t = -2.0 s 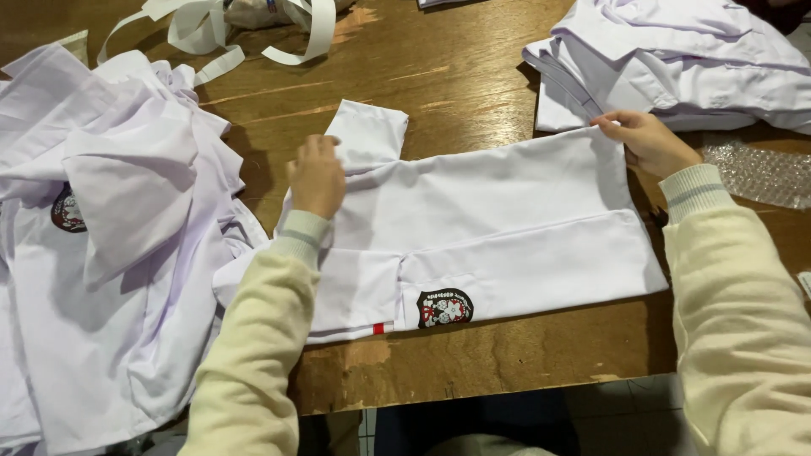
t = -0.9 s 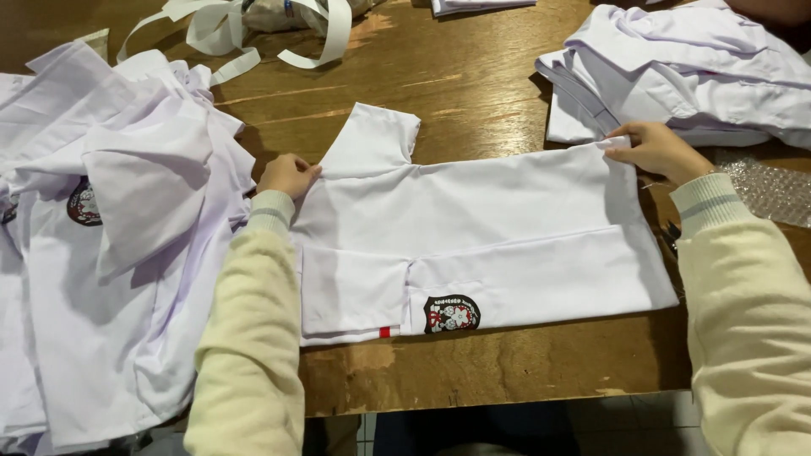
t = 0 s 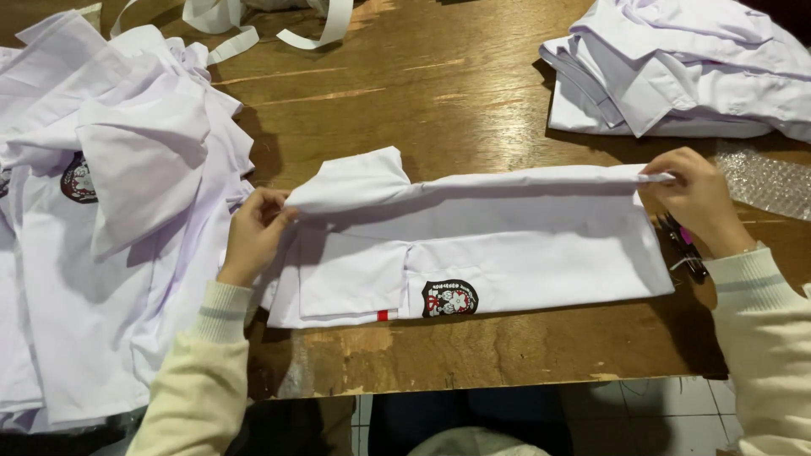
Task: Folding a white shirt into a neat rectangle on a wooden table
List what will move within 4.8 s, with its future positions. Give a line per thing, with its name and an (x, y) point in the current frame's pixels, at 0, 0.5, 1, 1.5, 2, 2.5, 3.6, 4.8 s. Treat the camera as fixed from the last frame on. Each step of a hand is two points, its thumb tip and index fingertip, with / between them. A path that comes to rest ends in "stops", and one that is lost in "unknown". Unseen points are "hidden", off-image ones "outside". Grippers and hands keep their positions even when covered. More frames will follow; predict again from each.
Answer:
left hand: (295, 211)/(283, 208) (301, 270)/(292, 270) (270, 213)/(275, 215) (298, 210)/(293, 214) (298, 205)/(300, 199) (315, 252)/(319, 224) (294, 215)/(280, 210) (351, 200)/(343, 171)
right hand: (648, 188)/(646, 175) (650, 231)/(646, 225) (656, 191)/(655, 186) (602, 191)/(618, 190) (602, 186)/(618, 159) (561, 229)/(561, 197) (571, 227)/(577, 192) (582, 245)/(565, 221)

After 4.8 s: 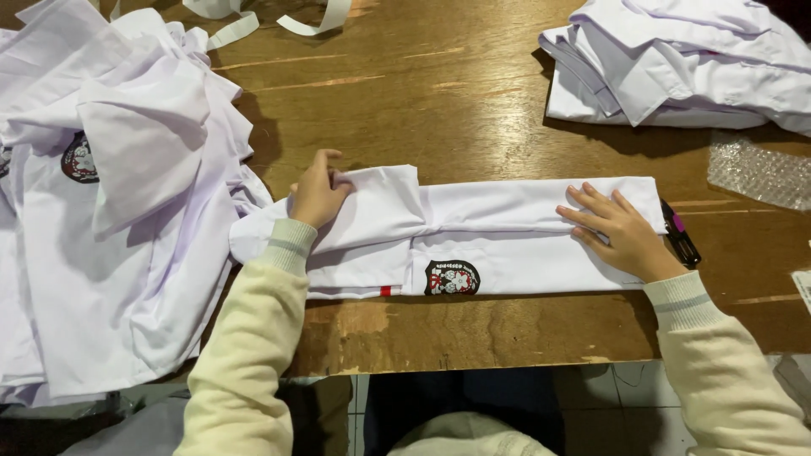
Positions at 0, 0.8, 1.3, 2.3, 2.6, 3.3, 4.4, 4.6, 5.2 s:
small white scrap strip: hidden (392, 188) (392, 188) (392, 188) (392, 192) (364, 136) (270, 99) stops
left hand: (348, 188)/(340, 158) (344, 218)/(347, 206) (299, 214)/(301, 215) (383, 198)/(384, 183) (387, 203)/(389, 196) (346, 139)/(345, 140) (397, 222)/(405, 199) (392, 228)/(396, 201) (390, 234)/(393, 199)
right hand: (575, 234)/(559, 210) (596, 234)/(589, 223) (609, 237)/(611, 229) (622, 243)/(616, 240) (623, 247)/(615, 241) (623, 246)/(615, 241) (487, 226)/(483, 192) (496, 233)/(488, 205) (568, 224)/(580, 192)

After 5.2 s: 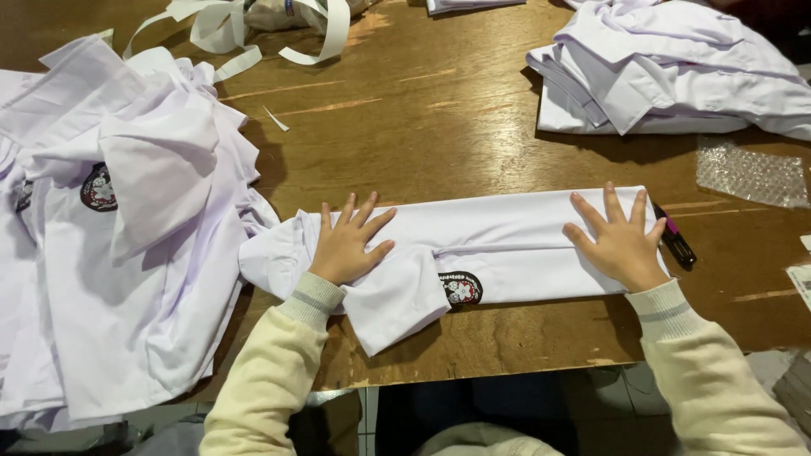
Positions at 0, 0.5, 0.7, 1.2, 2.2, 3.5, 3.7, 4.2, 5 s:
white shirt with crest patch: (461, 250) (459, 252) (457, 252) (459, 248) (456, 236) (458, 270) (456, 259) (457, 256) (455, 243)
left hand: (393, 244)/(394, 210) (310, 320)/(355, 271) (339, 315)/(353, 292) (326, 196)/(328, 194) (320, 246)/(306, 240) (305, 376)/(311, 381) (303, 330)/(300, 336) (309, 308)/(318, 308) (312, 271)/(302, 263)
right hand: (564, 226)/(574, 196) (615, 252)/(604, 230) (618, 242)/(604, 232) (607, 168)/(604, 165) (592, 226)/(585, 215) (699, 368)/(674, 356) (702, 305)/(671, 299) (688, 297)/(675, 292) (659, 241)/(666, 252)

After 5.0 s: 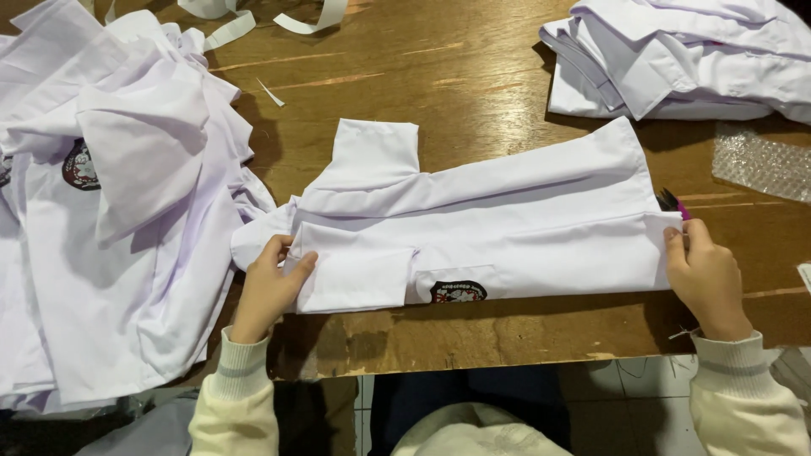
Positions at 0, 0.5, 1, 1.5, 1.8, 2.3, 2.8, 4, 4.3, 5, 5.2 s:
left hand: (311, 256)/(301, 248) (320, 251)/(301, 242) (321, 247)/(301, 240) (463, 295)/(451, 258) (469, 307)/(461, 264) (303, 272)/(295, 265) (287, 275)/(273, 261) (372, 261)/(348, 227) stops
right hand: (674, 233)/(680, 244) (659, 235)/(671, 239) (653, 226)/(671, 235) (558, 254)/(585, 215) (546, 264)/(566, 229) (576, 262)/(598, 221) (574, 262)/(595, 225) (369, 309)/(385, 251) (377, 305)/(386, 248) (592, 246)/(616, 208) (590, 249)/(616, 206)

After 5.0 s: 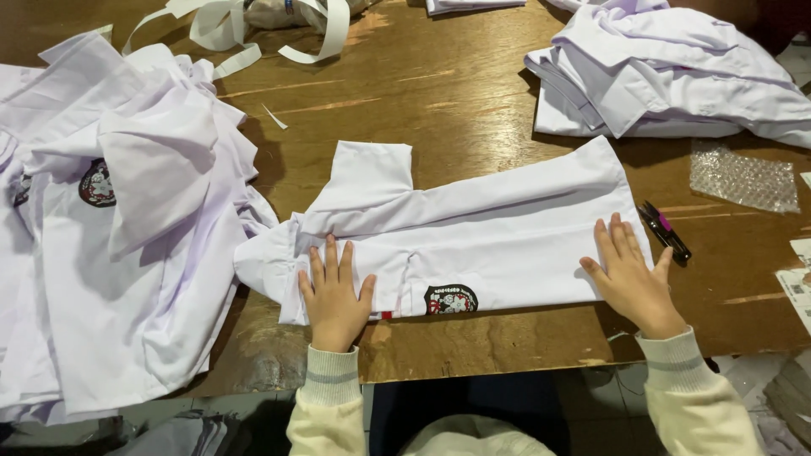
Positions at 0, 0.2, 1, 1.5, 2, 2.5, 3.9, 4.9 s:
left hand: (372, 278)/(347, 243) (369, 275)/(346, 242) (336, 184)/(323, 172) (323, 184)/(323, 181) (334, 295)/(317, 299) (349, 237)/(367, 225) (292, 214)/(288, 230) (290, 220)/(282, 213)
right hand: (578, 256)/(600, 220) (576, 259)/(599, 218) (563, 168)/(562, 161) (596, 177)/(600, 176) (609, 241)/(599, 230) (532, 219)/(532, 188) (596, 231)/(614, 196) (587, 241)/(600, 209)

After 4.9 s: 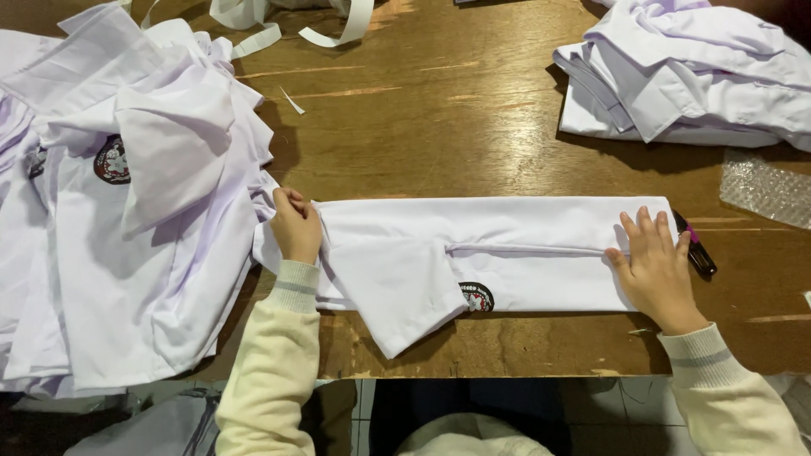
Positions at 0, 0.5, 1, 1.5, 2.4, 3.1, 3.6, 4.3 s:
left hand: (304, 207)/(297, 201) (310, 198)/(297, 190) (334, 189)/(331, 181) (353, 230)/(336, 200) (360, 312)/(376, 300) (340, 216)/(338, 229) (338, 227)/(328, 220) (383, 238)/(345, 204)
right hand: (609, 249)/(624, 216) (592, 230)/(608, 202) (581, 239)/(594, 201) (578, 245)/(583, 210) (463, 279)/(423, 275) (424, 207)/(430, 217) (428, 221)/(432, 202) (394, 246)/(397, 211)

